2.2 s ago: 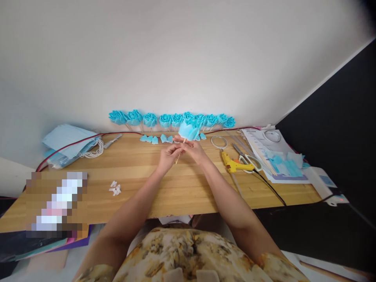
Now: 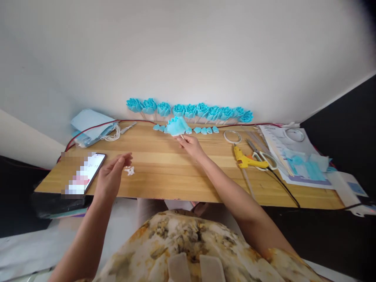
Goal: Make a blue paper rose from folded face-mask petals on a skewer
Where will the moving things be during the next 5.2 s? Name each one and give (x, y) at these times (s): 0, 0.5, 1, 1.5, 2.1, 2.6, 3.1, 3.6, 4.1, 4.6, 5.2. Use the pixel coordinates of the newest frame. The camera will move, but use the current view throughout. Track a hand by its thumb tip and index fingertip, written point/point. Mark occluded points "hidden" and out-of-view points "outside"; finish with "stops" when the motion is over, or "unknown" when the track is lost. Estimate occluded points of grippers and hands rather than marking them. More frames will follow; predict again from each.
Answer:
blue mask-petal rose on a skewer: (176, 127) (125, 146) (124, 149) (117, 160) (127, 143) (153, 137) (157, 138) (157, 139) (178, 125) (173, 128) (188, 116)
left hand: (124, 158)/(128, 156) (108, 179)/(113, 176) (119, 177)/(124, 173) (111, 180)/(117, 174) (125, 171)/(130, 165) (150, 161)/(155, 153) (156, 161)/(161, 154) (162, 159)/(164, 153) (164, 151)/(164, 144) (166, 147)/(163, 154) (132, 156)/(130, 159)
right hand: (176, 138)/(172, 141) (136, 160)/(133, 160) (134, 160)/(134, 164) (132, 169)/(129, 169) (136, 158)/(137, 160) (158, 154)/(158, 156) (162, 151)/(163, 156) (164, 149)/(168, 157) (171, 141)/(171, 145) (168, 146)/(167, 148) (190, 125)/(182, 131)

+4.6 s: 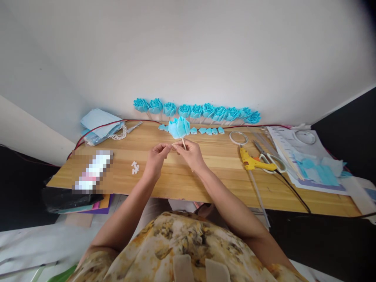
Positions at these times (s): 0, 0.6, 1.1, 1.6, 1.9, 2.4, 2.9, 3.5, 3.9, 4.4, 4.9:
blue mask-petal rose on a skewer: (179, 128) (195, 116) (198, 117) (204, 120) (197, 119) (188, 134) (192, 139) (190, 128) (202, 135) (207, 132) (206, 129)
left hand: (172, 146)/(169, 153) (138, 154)/(137, 157) (129, 159)/(127, 158) (130, 151)/(135, 153) (170, 143)/(174, 143) (197, 135)/(196, 133) (194, 139)/(191, 134) (195, 139)/(198, 143) (200, 147)/(199, 148) (202, 144)/(200, 148) (199, 142)/(199, 147)
right hand: (174, 145)/(173, 147) (196, 124)/(188, 131) (198, 128)/(193, 129) (196, 130)/(193, 132) (192, 136)/(188, 136) (193, 136)/(192, 142) (192, 141)/(191, 146) (205, 143)/(210, 108) (198, 152)/(212, 107) (198, 139)/(213, 109) (207, 145)/(221, 104)

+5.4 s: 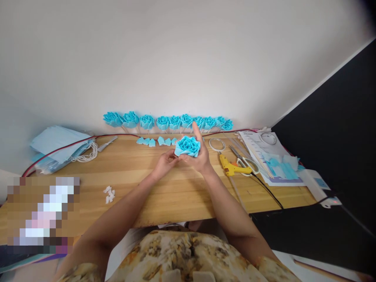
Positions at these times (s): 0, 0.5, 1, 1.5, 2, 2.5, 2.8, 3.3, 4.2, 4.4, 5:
blue mask-petal rose on a skewer: (188, 146) (185, 145) (188, 146) (186, 144) (186, 146) (184, 148) (183, 147) (175, 133) (179, 148) (180, 141) (173, 149)
right hand: (178, 156)/(191, 123) (190, 163)/(195, 119) (179, 157)/(190, 123) (191, 160)/(197, 117) (178, 154)/(185, 127) (185, 164)/(184, 124) (181, 159)/(181, 130) (173, 149)/(171, 151) (175, 150)/(177, 157) (177, 148)/(178, 155) (178, 152)/(173, 154)

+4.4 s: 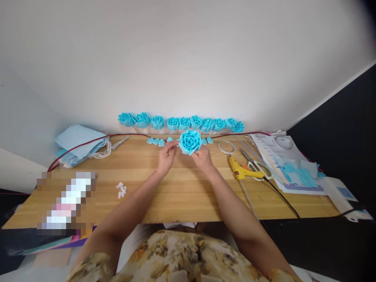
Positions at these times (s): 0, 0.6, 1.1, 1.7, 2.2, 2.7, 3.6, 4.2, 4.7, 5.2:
blue mask-petal rose on a skewer: (190, 142) (184, 149) (184, 150) (184, 150) (175, 140) (173, 143) (174, 145) (175, 141) (175, 144) (208, 128)
left hand: (178, 146)/(181, 146) (191, 170)/(174, 126) (191, 161)/(177, 128) (190, 157)/(182, 130) (179, 154)/(160, 119) (182, 152)/(163, 119) (184, 150)/(171, 123) (182, 150)/(162, 121) (182, 149)/(166, 122) (187, 149)/(173, 119)
right hand: (186, 149)/(187, 155) (187, 152)/(182, 154) (187, 159)/(178, 152) (185, 155)/(180, 155) (180, 152)/(178, 155) (179, 154)/(178, 161) (179, 154)/(179, 162) (180, 151)/(179, 156) (179, 152)/(180, 157) (199, 139)/(195, 140)

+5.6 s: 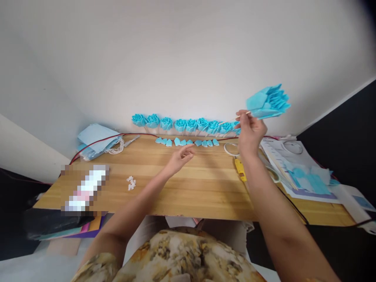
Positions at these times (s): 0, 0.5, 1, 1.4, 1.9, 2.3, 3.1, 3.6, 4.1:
blue mask-petal rose on a skewer: (267, 103) (306, 103) (274, 120) (271, 116) (274, 119) (265, 123) (260, 127) (257, 126) (252, 127)
left hand: (193, 156)/(194, 146) (192, 165)/(192, 162) (192, 165)/(192, 164) (201, 161)/(202, 163) (228, 140)/(229, 141) (229, 139)/(227, 141) (245, 137)/(243, 140) stops
right hand: (242, 113)/(237, 114) (282, 115)/(282, 112) (261, 125)/(259, 127) (259, 122)/(257, 124) (260, 124)/(258, 126) (253, 128)/(251, 131) (251, 132)/(249, 137) (248, 133)/(246, 136) (246, 134)/(245, 138)

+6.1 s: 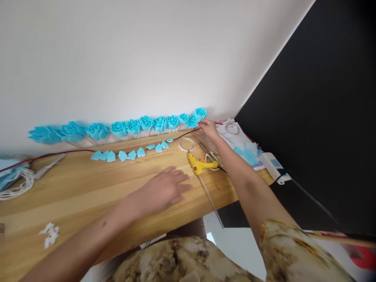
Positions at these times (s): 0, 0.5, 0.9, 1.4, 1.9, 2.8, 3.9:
blue mask-petal rose on a skewer: (200, 114) (210, 101) (229, 113) (223, 131) (222, 131) (208, 144) (208, 144)
left hand: (184, 194)/(190, 188) (119, 231)/(125, 221) (118, 229)/(125, 222) (117, 228)/(124, 223) (119, 227)/(126, 224) (116, 239)/(127, 233) (94, 156)/(101, 154)
right hand: (199, 123)/(197, 123) (201, 112)/(199, 114) (234, 111)/(231, 110) (227, 127)/(224, 126) (235, 125)/(230, 120) (143, 202)/(139, 196) (142, 209)/(137, 210)

